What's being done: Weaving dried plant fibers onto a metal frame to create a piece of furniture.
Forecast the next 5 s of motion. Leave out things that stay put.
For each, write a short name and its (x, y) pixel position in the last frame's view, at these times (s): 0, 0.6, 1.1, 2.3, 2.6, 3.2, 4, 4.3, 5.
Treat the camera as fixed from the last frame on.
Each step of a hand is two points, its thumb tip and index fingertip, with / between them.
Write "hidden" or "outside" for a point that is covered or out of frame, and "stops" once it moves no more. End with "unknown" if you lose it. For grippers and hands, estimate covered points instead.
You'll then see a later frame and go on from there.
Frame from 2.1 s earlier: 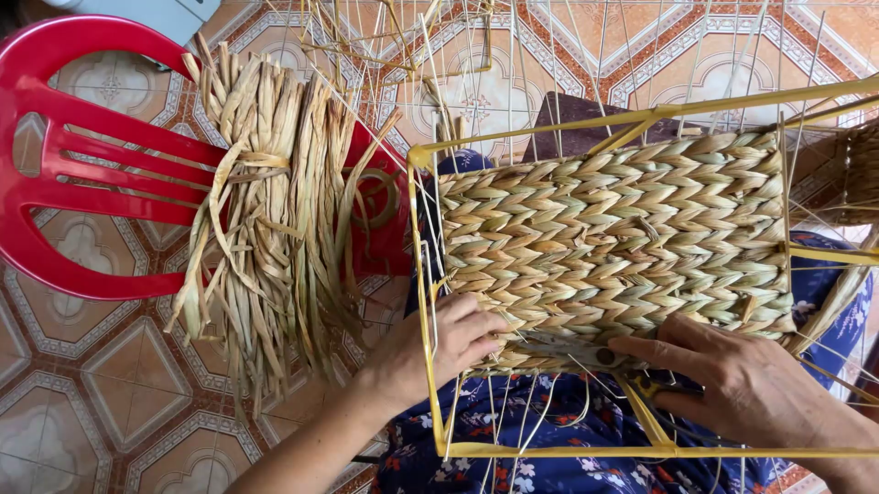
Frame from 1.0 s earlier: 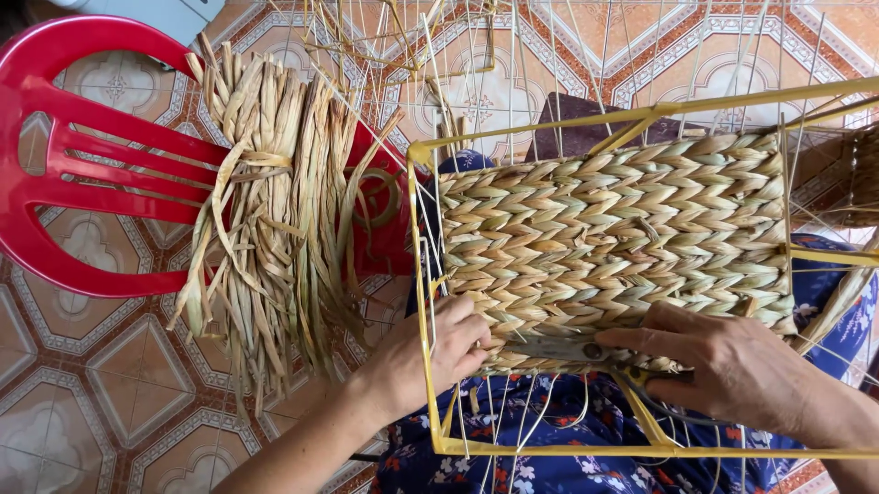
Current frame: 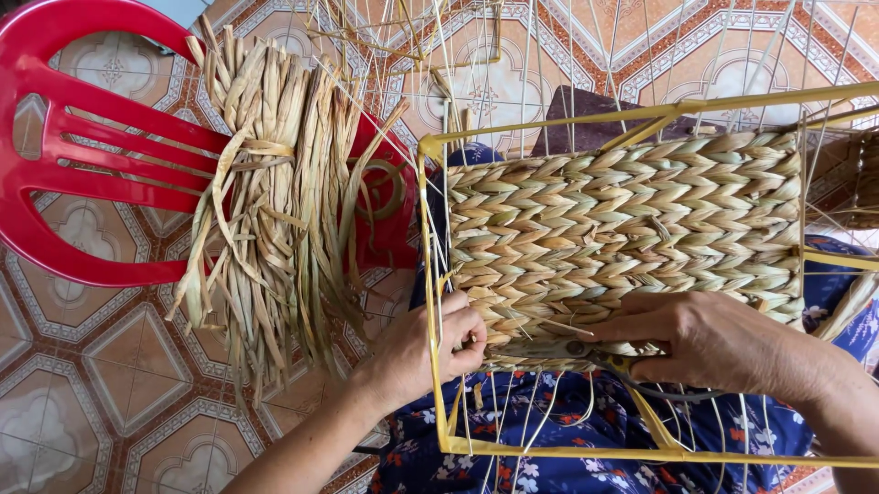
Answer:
metal scissors: (577, 350) (571, 348) (561, 344) (574, 311) (566, 313) (592, 315) (568, 280) (566, 283) (562, 295)
left hand: (480, 345)/(470, 343) (481, 345)/(472, 342) (484, 348)/(473, 345) (486, 306)/(479, 299) (485, 303)/(478, 296) (363, 265)/(360, 243) (487, 256)/(477, 244) (458, 232)/(452, 230) (441, 269)/(467, 250)
right hand: (633, 378)/(590, 332) (609, 378)/(567, 322) (602, 375)/(564, 318) (616, 350)/(574, 280) (609, 358)/(573, 288) (633, 360)/(596, 292) (602, 329)/(573, 252) (602, 330)/(581, 265) (605, 342)/(572, 277)

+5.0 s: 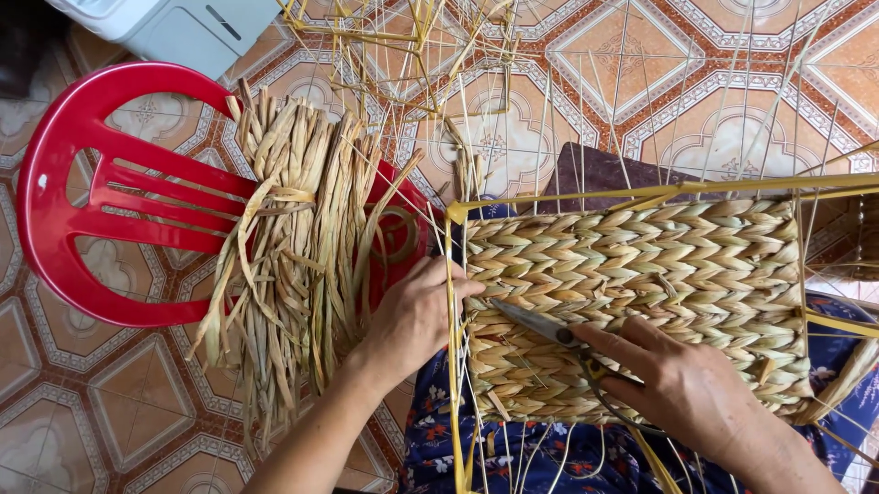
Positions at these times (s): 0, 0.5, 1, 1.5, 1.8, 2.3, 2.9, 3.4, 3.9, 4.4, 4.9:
yellow wire basket frame with woven base: (632, 316) (635, 313) (639, 316) (644, 318) (642, 316) (648, 315) (649, 316) (666, 317) (703, 319) (703, 319) (615, 307)
metal scissors: (564, 335) (557, 331) (590, 325) (588, 322) (588, 329) (680, 322) (671, 313) (672, 337) (777, 408) (743, 416) (741, 407)
left hand: (449, 306)/(474, 289) (463, 306)/(482, 298) (484, 289)/(512, 267) (486, 285)/(517, 267) (483, 291)/(516, 270) (577, 259)/(589, 244) (607, 239)/(594, 241) (589, 278)/(619, 243) (560, 233)/(578, 224) (530, 225)/(530, 211) (753, 295)/(751, 270)
right hand: (607, 383)/(574, 318) (591, 376)/(567, 308) (611, 378)/(597, 309) (614, 372)/(597, 306) (608, 381)/(590, 307) (682, 379)/(698, 313) (678, 373)/(690, 306) (674, 392)/(688, 329) (750, 463)/(801, 416) (718, 455)/(759, 419) (729, 443)/(742, 405)

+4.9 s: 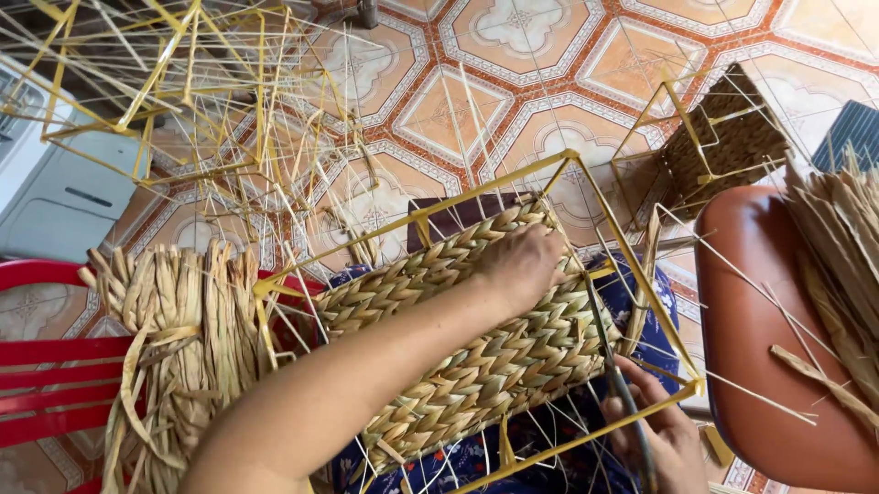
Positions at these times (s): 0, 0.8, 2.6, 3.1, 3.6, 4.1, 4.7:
yellow wire basket frame with woven base: (470, 329) (469, 331) (401, 340) (253, 326) (394, 264) (480, 317) (481, 325)
metal scissors: (613, 368) (595, 340) hidden hidden hidden hidden hidden
left hand: (563, 276)/(552, 258) (565, 253)/(554, 255) (248, 374)/(190, 310) (75, 408)/outside (150, 308)/(20, 229) (343, 265)/(320, 217) (395, 272)/(396, 254)
right hand: (612, 404)/(616, 365) (619, 370)/(601, 353) (763, 288)/(769, 237) (729, 402)/(808, 271) (675, 352)/(654, 293) (687, 334)/(651, 353) (631, 337)/(606, 340)

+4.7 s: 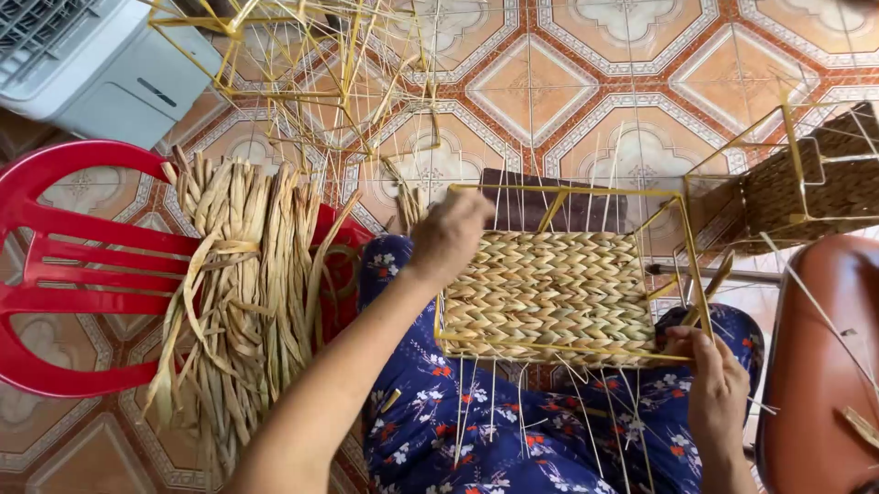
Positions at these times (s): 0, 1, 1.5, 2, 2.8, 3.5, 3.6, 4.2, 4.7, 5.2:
yellow wire basket frame with woven base: (552, 291) (557, 299) (555, 299) (557, 288) (562, 284) (558, 293) (555, 292) (557, 294) (554, 293) (564, 266)
metal scissors: hidden outside (838, 429) (743, 352) (515, 302) outside outside outside outside hidden
left hand: (477, 220)/(483, 203) (479, 290)/(478, 293) (482, 287)/(482, 291) (486, 283)/(487, 282) (488, 279)/(487, 274) (427, 289)/(423, 263) (447, 308)/(436, 274) (443, 277)/(447, 236) (433, 212)/(444, 199) (386, 296)/(393, 297)
right hand: (708, 338)/(674, 336) outside unknown

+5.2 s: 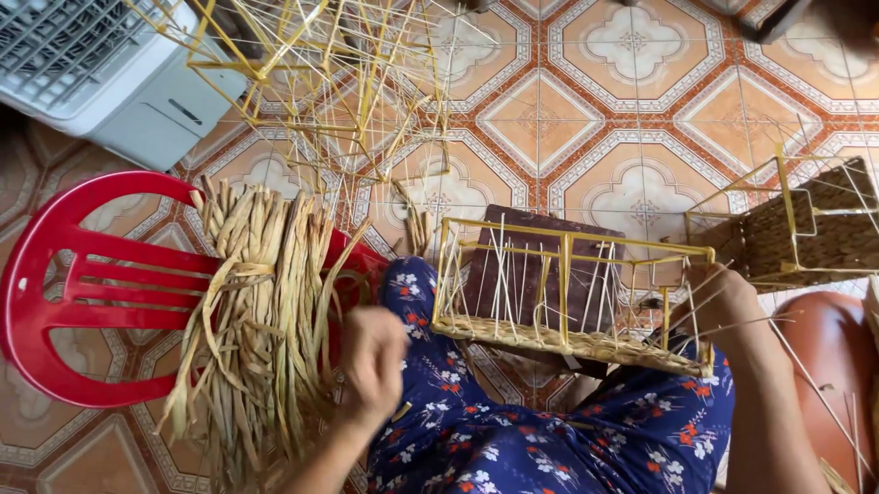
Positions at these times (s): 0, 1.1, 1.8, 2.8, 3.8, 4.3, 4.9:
yellow wire basket frame with woven base: (570, 295) (573, 299) (580, 299) (569, 278) (545, 262) stops
single dried fiber strand: (325, 295) (325, 295) (325, 295) (325, 295) (336, 299) (323, 289) (462, 347)
left hand: (395, 328)/(402, 328) (544, 368)/(554, 330) (474, 328)/(469, 325) (360, 361)/(370, 376) (356, 310)/(347, 299) (330, 293)/(328, 290) (449, 368)/(454, 358)
right hand: (680, 301)/(685, 287) (592, 367)/(586, 337) (582, 362)/(574, 333) (594, 351)/(585, 324) (550, 332)/(545, 304) (641, 391)/(627, 367) (552, 327)/(544, 320)

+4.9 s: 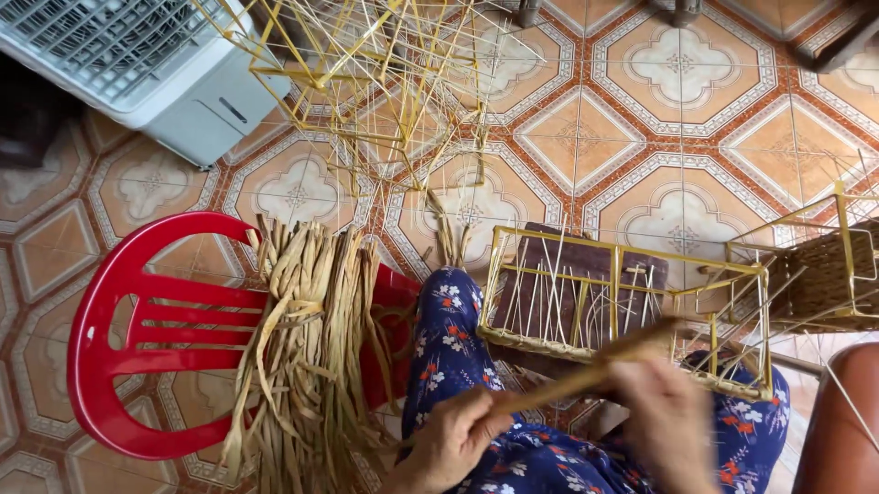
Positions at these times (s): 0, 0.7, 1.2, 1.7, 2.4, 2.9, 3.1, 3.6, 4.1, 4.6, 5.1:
single dried fiber strand: (529, 398) (645, 394) (639, 353) (642, 381) (621, 364) (561, 354) (551, 358) (549, 375) (564, 368) (518, 357) (512, 354)
left hand: (509, 415)/(512, 401) (484, 316)/(491, 317) (488, 310)/(507, 315) (437, 314)/(436, 310) (435, 309)/(437, 307) (472, 315)/(477, 314) (462, 316)/(468, 319) (535, 357)/(535, 330) (530, 352)/(528, 321) (469, 325)/(474, 315) (456, 320)/(465, 316)
right hand: (615, 371)/(605, 362) (563, 370)/(559, 342) (514, 319)/(533, 325) (529, 332)/(530, 322) (539, 351)/(521, 325) (534, 349)/(537, 336) (529, 356)/(530, 341) (580, 412)/(581, 386) (576, 368)/(585, 345) (573, 397)/(578, 379) (559, 398)/(561, 384)

